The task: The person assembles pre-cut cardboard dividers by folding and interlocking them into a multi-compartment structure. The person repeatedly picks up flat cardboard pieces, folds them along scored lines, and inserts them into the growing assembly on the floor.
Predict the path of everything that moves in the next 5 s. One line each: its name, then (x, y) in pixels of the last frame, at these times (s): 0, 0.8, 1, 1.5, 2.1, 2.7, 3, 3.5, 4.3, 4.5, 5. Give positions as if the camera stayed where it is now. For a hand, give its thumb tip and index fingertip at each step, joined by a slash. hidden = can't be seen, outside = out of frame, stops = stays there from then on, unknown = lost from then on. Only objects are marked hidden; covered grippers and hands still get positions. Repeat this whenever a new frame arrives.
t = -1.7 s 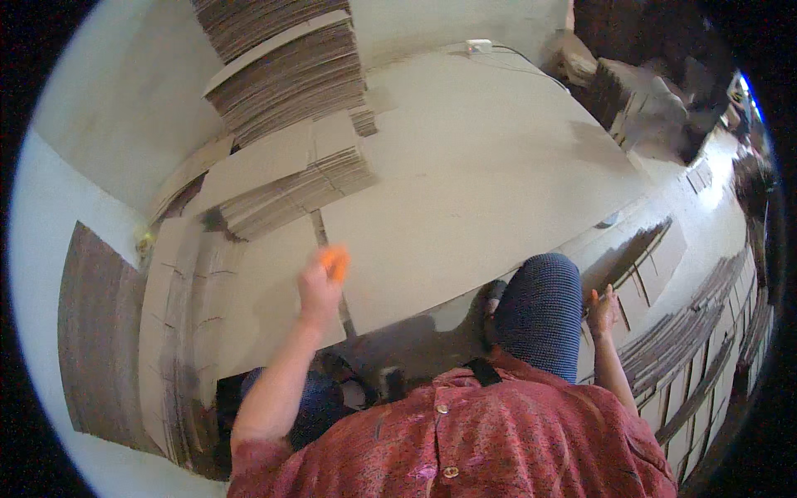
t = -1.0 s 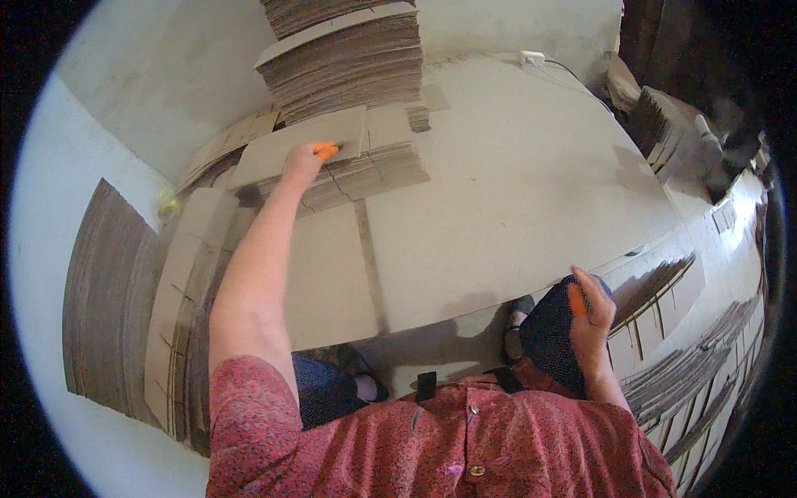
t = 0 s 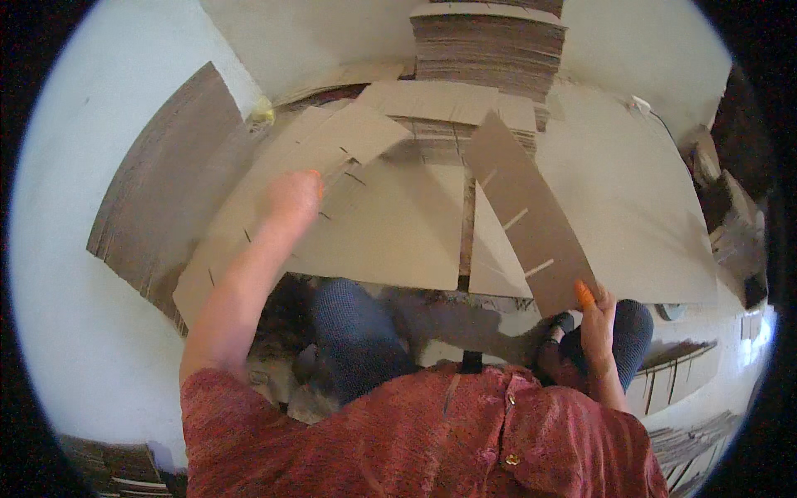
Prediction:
short slotted cardboard strip: (529, 218) (529, 198) (528, 240) (514, 235) (522, 220) (521, 235) (515, 231) (549, 237) (618, 177) (624, 174) hidden
long slotted cardboard strip: (284, 199) (464, 310) (493, 330) (484, 333) (478, 353) (492, 344) (486, 359) (511, 337) (548, 269) (557, 260) (552, 271)
long slotted cardboard strip: hidden (393, 250) (393, 250) (361, 234) (434, 315) (472, 312) (470, 319) (499, 291) (544, 239) (553, 231) (535, 237)
long slotted cardboard strip: hidden hidden hidden hidden (355, 249) (349, 243) (354, 268) (457, 269) (540, 209) (553, 206) (535, 207)
short slotted cardboard strip: (430, 100) (430, 100) (430, 100) (430, 100) (430, 100) (430, 100) (430, 100) (430, 100) (432, 98) (446, 97) (639, 165)
left hand: (317, 189)/(310, 191) (495, 274)/(482, 274) (534, 302)/(513, 295) (381, 246)/(375, 241) (470, 249)/(465, 240) (380, 241)/(369, 239) (397, 203)/(387, 203) (493, 204)/(485, 205) (462, 116)/(458, 115) (464, 104)/(466, 97) (516, 232)/(509, 225)
right hand: (580, 287)/(574, 283) (589, 278)/(586, 273) (582, 291)/(579, 287) (546, 263)/(550, 251) (566, 277)/(567, 278) (555, 275)/(550, 232) (566, 291)/(561, 252) (585, 271)/(577, 240) (642, 202)/(647, 179) (636, 186)/(643, 177) (685, 250)/(686, 229)

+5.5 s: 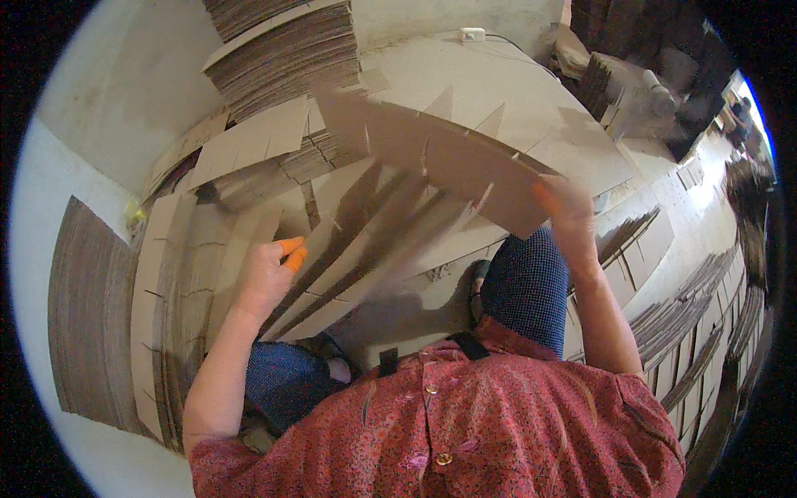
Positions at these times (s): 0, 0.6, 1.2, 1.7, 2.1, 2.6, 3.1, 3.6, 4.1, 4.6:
short slotted cardboard strip: hidden (492, 158) (492, 158) (492, 158) (489, 159) (468, 125) (457, 121) (457, 121) (457, 121) (469, 113)
long slotted cardboard strip: (405, 255) (427, 252) (435, 275) (435, 275) (437, 286) (440, 246) (425, 252) (425, 252) (425, 252) (450, 229)
long slotted cardboard strip: (371, 237) (393, 229) (398, 235) (398, 235) (392, 238) (375, 220) (359, 228) (359, 228) (359, 228) (378, 212)
long slotted cardboard strip: (318, 243) (323, 233) (342, 210) (346, 214) (347, 226) (324, 201) (304, 210) (304, 210) (304, 210) (325, 201)
short slotted cardboard strip: (436, 152) (429, 168) (443, 178) (442, 186) (438, 203) (432, 162) (430, 157) (430, 157) (430, 157) (444, 144)
short slotted cardboard strip: (249, 141) (249, 141) (249, 141) (249, 141) (249, 141) (248, 140) (255, 130) (382, 157) (390, 204) (406, 196)
short slotted cardboard strip: hidden hidden hidden hidden hidden hidden hidden (219, 157) (219, 157) (243, 143)
left hand: (303, 253)/(301, 243) (405, 235)/(401, 211) (393, 216)/(383, 215) (375, 182)/(355, 171) (363, 197)/(344, 201) (286, 158)/(273, 138) (275, 128)/(278, 116) (284, 138)/(270, 124) (300, 176)/(287, 164) (278, 174)/(261, 156)
right hand: (542, 191)/(534, 178) (507, 212)/(504, 202) (526, 228)/(523, 220) (521, 238)/(529, 197) (521, 235)/(501, 208) (508, 188)/(491, 161) (489, 165)/(491, 138) (517, 186)/(507, 174) (486, 245)/(486, 220) (499, 225)/(475, 198)

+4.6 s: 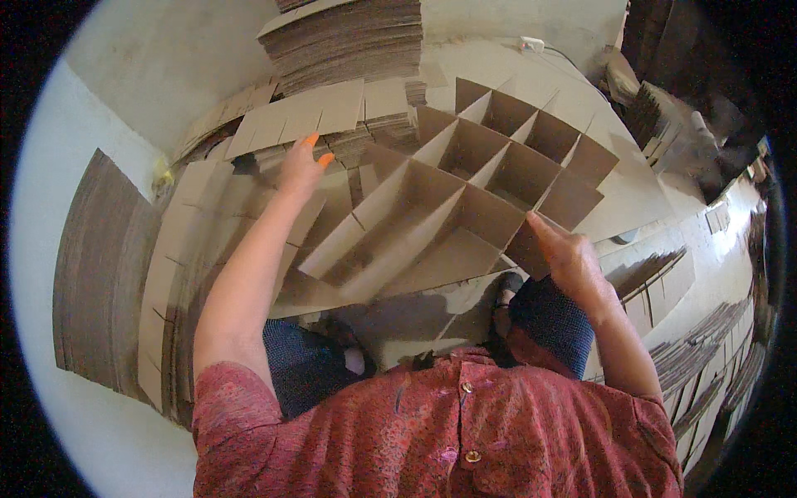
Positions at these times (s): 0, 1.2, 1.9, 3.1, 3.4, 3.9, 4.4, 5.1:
long slotted cardboard strip: (508, 243) (468, 275) (468, 275) hidden hidden hidden hidden hidden
long slotted cardboard strip: (442, 214) (412, 246) (412, 246) hidden hidden hidden hidden hidden
long slotted cardboard strip: (389, 193) (360, 212) (360, 212) hidden hidden hidden hidden hidden
short slotted cardboard strip: (471, 202) hidden (469, 191) (484, 199) (486, 195) (490, 192) hidden hidden
short slotted cardboard strip: (299, 117) (408, 190) (407, 230) (399, 265) (401, 255) (410, 260) hidden hidden
cardboard divider grid: hidden hidden hidden hidden hidden hidden (496, 190) (612, 192)
left hand: (328, 155)/(312, 134) (317, 160)/(289, 130) (307, 171)/(311, 165) (348, 251)/(333, 235) (350, 248)/(330, 229) (389, 269)/(383, 270) (381, 254)/(371, 232) (457, 320)/(461, 292)
right hand: (551, 245)/(534, 215) (563, 213)/(553, 194) (537, 258)/(532, 250) (517, 280)/(493, 237) (523, 278)/(492, 235) (516, 284)/(493, 240) (539, 215)/(559, 190) (583, 273)/(607, 227)

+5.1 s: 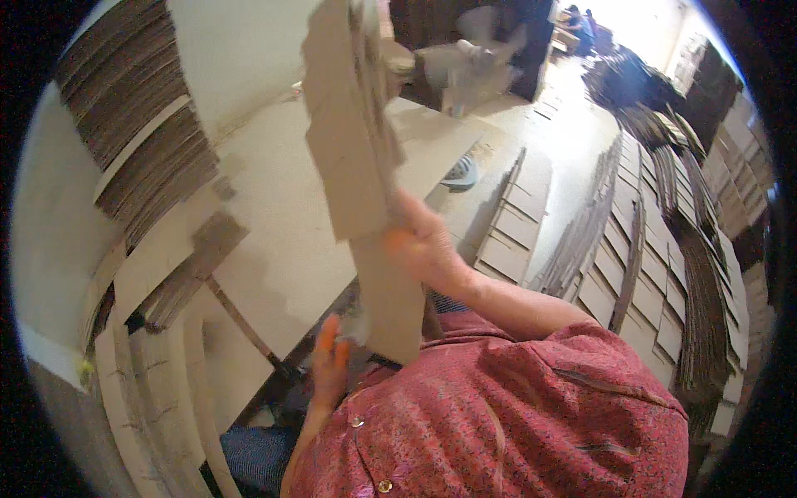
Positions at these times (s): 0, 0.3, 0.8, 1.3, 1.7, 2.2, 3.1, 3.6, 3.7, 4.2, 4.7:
cardboard divider grid: (359, 162) (549, 89) (509, 214) (507, 200) (491, 214) stops
short slotted cardboard strip: (156, 255) (156, 255) (156, 255) (149, 257) (157, 261) (289, 285) (219, 302) (230, 312) (233, 309) (246, 329) (236, 313)
long slotted cardboard strip: (197, 386) (197, 386) (197, 386) (197, 386) (197, 386) (200, 409) (275, 412) (293, 389) (290, 393) (284, 389) (296, 418)
long slotted cardboard strip: hidden hidden hidden hidden hidden hidden (185, 418) (185, 418) (185, 418) (185, 418) (211, 440)
left hand: (348, 340)/(336, 318) (356, 354)/(353, 343) (339, 362)/(337, 351) (192, 270)/(173, 253) (204, 269)/(202, 247) (218, 385)/(205, 384) (269, 339)/(261, 344) (293, 336)/(289, 345) (287, 337)/(284, 344) (244, 345)/(223, 334) (192, 370)/(189, 368)
right hand: (394, 232)/(387, 187) (539, 159)/(555, 117) (491, 240)/(500, 235) (485, 245)/(494, 235) (431, 205)/(426, 186) (352, 276)/(348, 279) (312, 291)/(316, 292) (334, 290)/(328, 289) (336, 292)/(328, 292) (315, 300)/(305, 271) (296, 299)/(279, 291)

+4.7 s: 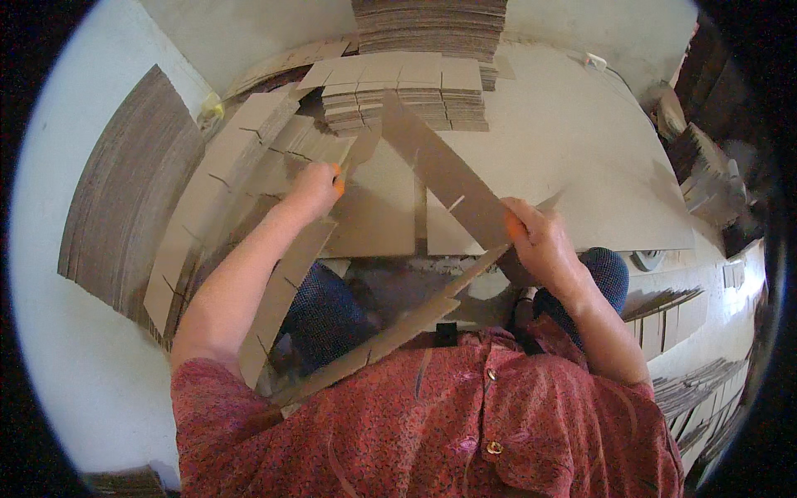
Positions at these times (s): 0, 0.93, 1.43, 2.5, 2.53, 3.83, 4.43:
short slotted cardboard strip: (455, 184) (446, 189) (452, 184) (545, 156) (548, 155) hidden hidden
long slotted cardboard strip: (417, 317) (431, 319) (427, 322) (528, 250) (529, 246) (588, 232) (588, 232)
long slotted cardboard strip: (299, 255) (390, 286) (403, 297) (498, 227) (499, 227) (521, 204) (521, 204)
long slotted cardboard strip: (205, 199) (195, 200) (296, 217) (475, 196) (479, 193) (494, 175) (481, 190)
short slotted cardboard strip: (371, 70) (371, 70) (371, 70) (376, 64) (378, 63) (595, 115) (594, 135)
left hand: (337, 186)/(334, 182) (250, 161)/(228, 150) (316, 172)/(305, 171) (423, 112)/(405, 81) (423, 108)/(405, 76) (445, 192)/(440, 190) (423, 191)/(421, 186)
right hand: (510, 225)/(502, 205) (502, 227)/(487, 181) (520, 240)/(511, 204) (579, 180)/(570, 157) (581, 180)/(572, 156) (649, 196)/(644, 187) (635, 190)/(632, 182)

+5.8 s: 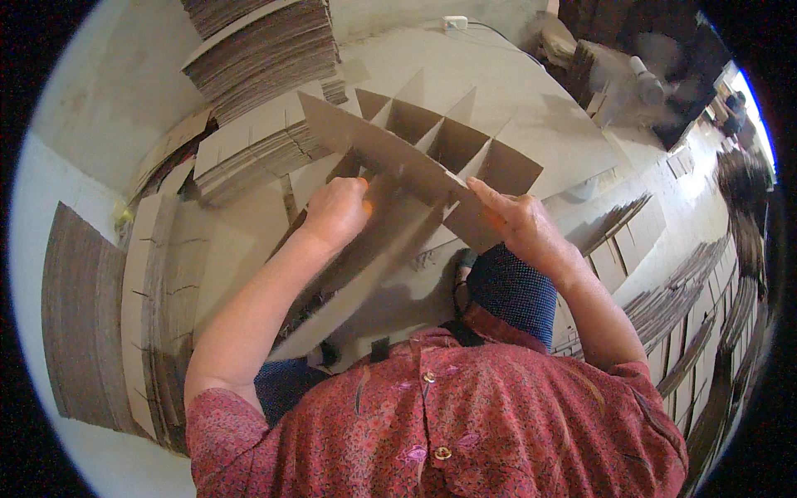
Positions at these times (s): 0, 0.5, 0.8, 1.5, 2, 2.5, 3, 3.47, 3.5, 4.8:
short slotted cardboard strip: (455, 139) (455, 139) (459, 140) (441, 130) (456, 118) (456, 114) (460, 109) (451, 107) stops
long slotted cardboard strip: (386, 268) (386, 268) (386, 256) (402, 245) (411, 229) (422, 207) (415, 223) (393, 243) stops
long slotted cardboard strip: (361, 243) (361, 243) (343, 225) (347, 234) (372, 208) (381, 195) (371, 203) (340, 224) stops
long slotted cardboard strip: (311, 205) (318, 205) (318, 208) (311, 220) (324, 193) (333, 177) (320, 191) (292, 212) stops
short slotted cardboard strip: (398, 162) (401, 164) (400, 166) (398, 165) (418, 154) (417, 151) (423, 143) (414, 144) stops
short slotted cardboard strip: (255, 128) (255, 128) (255, 128) (255, 128) (255, 128) (252, 120) (246, 135) (232, 147) (238, 141) (345, 181)
left hand: (363, 203)/(356, 200) (344, 175)/(327, 165) (329, 182)/(319, 183) (326, 191)/(319, 189) (303, 143)/(292, 139) (316, 100)/(288, 91) (304, 127)/(282, 106) (276, 133)/(277, 125) (278, 130)/(279, 121) (290, 145)/(288, 140)
right hand: (494, 217)/(473, 180) (496, 222)/(470, 182) (501, 219)/(470, 179) (496, 210)/(468, 173) (499, 190)/(474, 161) (503, 189)/(504, 181) (503, 174)/(503, 167) (514, 178)/(537, 154) (516, 177)/(537, 152) (488, 215)/(486, 213)

